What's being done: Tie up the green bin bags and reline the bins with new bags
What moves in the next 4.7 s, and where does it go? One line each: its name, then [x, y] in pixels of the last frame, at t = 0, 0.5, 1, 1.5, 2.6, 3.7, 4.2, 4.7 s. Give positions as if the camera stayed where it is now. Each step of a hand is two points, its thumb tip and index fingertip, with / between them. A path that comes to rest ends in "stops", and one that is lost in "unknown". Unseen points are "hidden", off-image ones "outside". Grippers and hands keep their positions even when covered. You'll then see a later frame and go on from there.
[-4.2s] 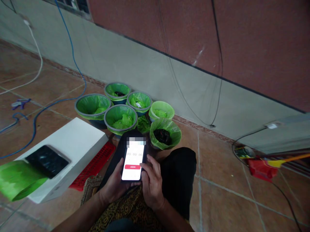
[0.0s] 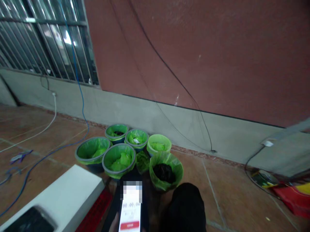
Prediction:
smartphone with lit timer screen: hidden [130, 213] [120, 208] [82, 196] [87, 196] [83, 199] [81, 198] [77, 197]

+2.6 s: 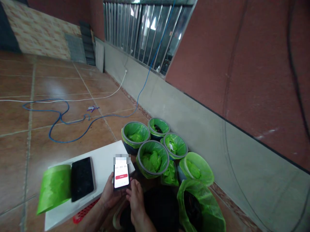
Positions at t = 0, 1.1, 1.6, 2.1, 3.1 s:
smartphone with lit timer screen: [121, 172] [118, 172] [117, 171] [115, 169] [115, 165]
left hand: [119, 174]/[128, 173] [113, 196]/[119, 191] unknown
right hand: [134, 178]/[131, 179] [131, 175]/[128, 175] [127, 177]/[128, 172] [121, 181]/[124, 174] [136, 178]/[131, 178]

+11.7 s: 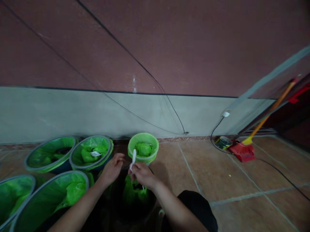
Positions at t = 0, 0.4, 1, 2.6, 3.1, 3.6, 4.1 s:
green drawstring bin bag with dark rubbish: [135, 192] [135, 186] [134, 189] [131, 194] [132, 188] [128, 189] [129, 190]
left hand: [123, 160]/[126, 156] [135, 169]/[137, 175] [145, 185]/[146, 192] [133, 174]/[133, 177] [128, 175]/[125, 181] [130, 165]/[129, 174] [136, 174]/[134, 179]
right hand: [128, 166]/[128, 176] [146, 148]/[143, 155] [139, 152]/[135, 155] [133, 176]/[133, 178] [147, 169]/[145, 172] [138, 167]/[136, 172] [134, 161]/[133, 164]

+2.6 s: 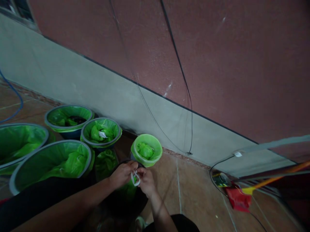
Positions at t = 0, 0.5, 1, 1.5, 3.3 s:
green drawstring bin bag with dark rubbish: [127, 189] [129, 184] [127, 183] [129, 185] [130, 188]
left hand: [135, 171]/[134, 173] [130, 169]/[125, 174] [139, 162]/[133, 170] [140, 173]/[136, 176] [135, 171]/[136, 173]
right hand: [135, 173]/[134, 175] [147, 171]/[145, 174] [142, 167]/[139, 171] [144, 160]/[140, 162] [137, 175]/[133, 175]

